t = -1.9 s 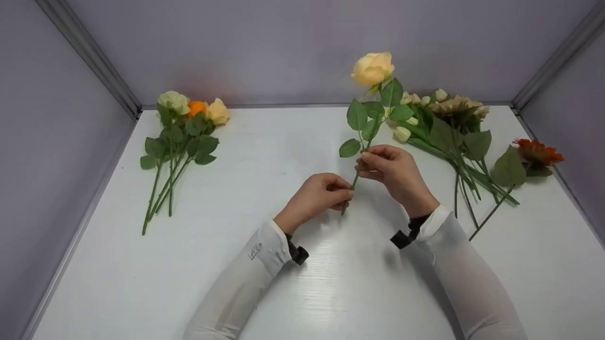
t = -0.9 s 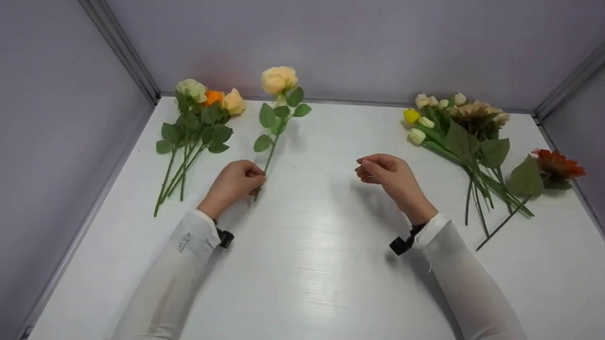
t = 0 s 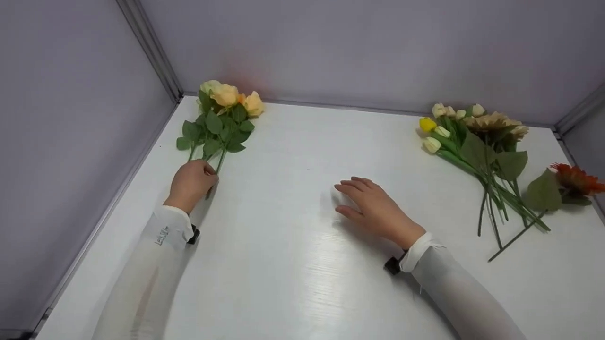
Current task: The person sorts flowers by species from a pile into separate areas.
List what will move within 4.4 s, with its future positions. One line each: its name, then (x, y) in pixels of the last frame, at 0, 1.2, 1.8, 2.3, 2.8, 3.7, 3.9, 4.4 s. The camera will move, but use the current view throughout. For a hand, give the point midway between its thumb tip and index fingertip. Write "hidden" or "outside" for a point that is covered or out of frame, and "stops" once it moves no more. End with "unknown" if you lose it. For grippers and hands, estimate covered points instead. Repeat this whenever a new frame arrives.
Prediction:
beige sunflower: (483, 156) (483, 156) (483, 156) (486, 155) (494, 150) (420, 139) (418, 141) (409, 149)
left hand: (217, 175) (394, 197) (422, 224) (422, 225) (417, 215) (396, 198) stops
right hand: (337, 197) (458, 162) (490, 174) (484, 173) (487, 156) (413, 149) (411, 151) (402, 157)

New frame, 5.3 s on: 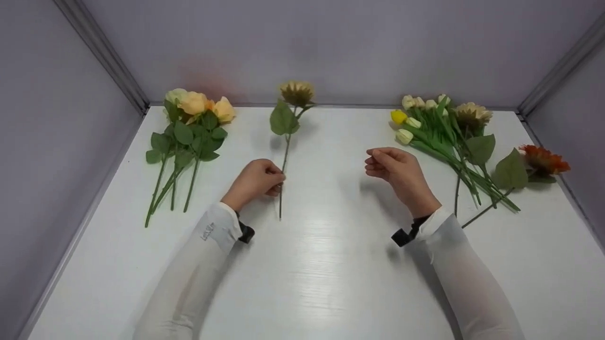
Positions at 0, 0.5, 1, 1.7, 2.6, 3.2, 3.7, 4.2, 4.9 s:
beige sunflower: (287, 140) (268, 146) stops
pink and white tulip: hidden hidden hidden hidden (455, 147) (457, 148) (437, 138) (342, 142) (336, 149)
left hand: (287, 176) (268, 177) (264, 174) (354, 174) (387, 214) (385, 213) (373, 186) (344, 157) (340, 157)
right hand: (370, 152) (365, 157) (364, 159) (381, 154) (473, 155) (479, 165) (436, 165) (356, 183) (352, 181)

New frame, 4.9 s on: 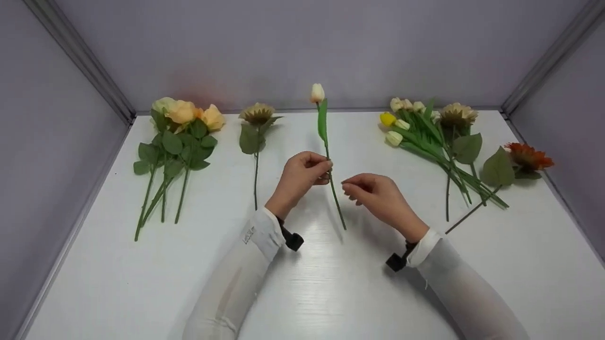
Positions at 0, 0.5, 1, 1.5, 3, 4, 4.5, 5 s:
pink and white tulip: (327, 153) (338, 160) stops
white tulip: hidden hidden hidden hidden (438, 144) (368, 160) (338, 180) (318, 165)
right hand: (345, 185) (393, 152) (385, 156) (392, 157) (457, 158) (371, 170) (341, 193) (348, 182)

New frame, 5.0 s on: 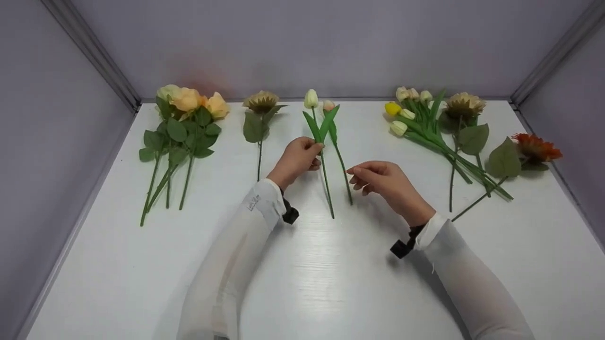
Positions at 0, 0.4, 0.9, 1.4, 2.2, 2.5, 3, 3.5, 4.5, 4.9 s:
yellow tulip: (434, 142) (434, 142) (434, 142) (434, 142) (434, 142) (434, 142) (433, 141) (431, 137) (343, 129) (354, 140)
left hand: (324, 147) (324, 139) (330, 142) (325, 136) (345, 196) unknown
right hand: (351, 171) (358, 167) (360, 166) (378, 159) (455, 152) (455, 160) (458, 160) (438, 155) (342, 158) (351, 153)

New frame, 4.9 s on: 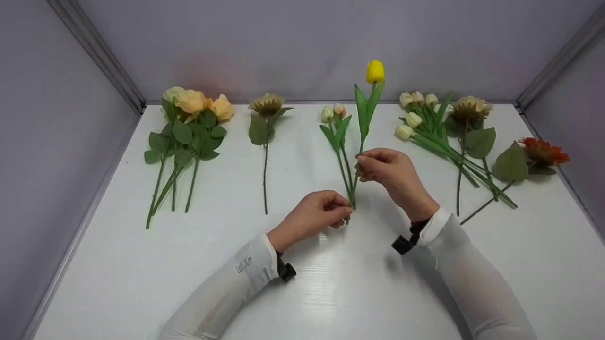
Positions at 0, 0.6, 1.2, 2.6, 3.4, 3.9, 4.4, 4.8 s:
yellow tulip: (363, 144) (361, 149) (353, 154) stops
white tulip: (451, 158) (451, 158) (451, 158) (451, 158) (452, 156) (435, 149) (389, 130) (383, 131)
left hand: (351, 208) (337, 187) (335, 186) (392, 220) (394, 218) (387, 211) (372, 189) (373, 192)
right hand: (359, 156) (361, 154) (353, 161) (467, 167) (475, 167) (443, 159) (385, 146) (378, 147)

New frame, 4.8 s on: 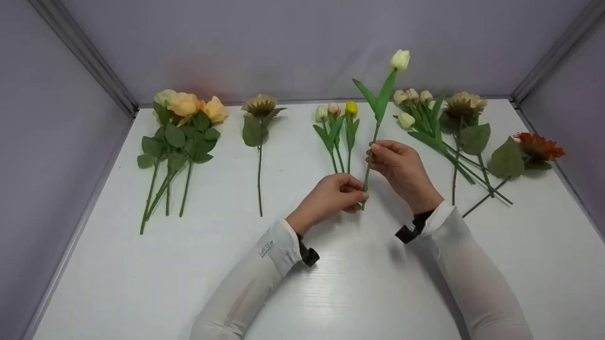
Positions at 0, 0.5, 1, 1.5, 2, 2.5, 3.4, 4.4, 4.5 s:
white tulip: (376, 130) (373, 136) (373, 142) (371, 150) (357, 156) stops
white tulip: (450, 154) (450, 154) (450, 154) (450, 154) (450, 154) (450, 154) (450, 154) (432, 148) (415, 145)
left hand: (367, 192) (366, 198) (362, 199) (341, 169) (336, 165) (338, 167) (421, 225) (390, 197) (377, 184)
right hand: (372, 146) (374, 145) (372, 150) (371, 151) (359, 158) (363, 157) (466, 163) (437, 163) (420, 162)

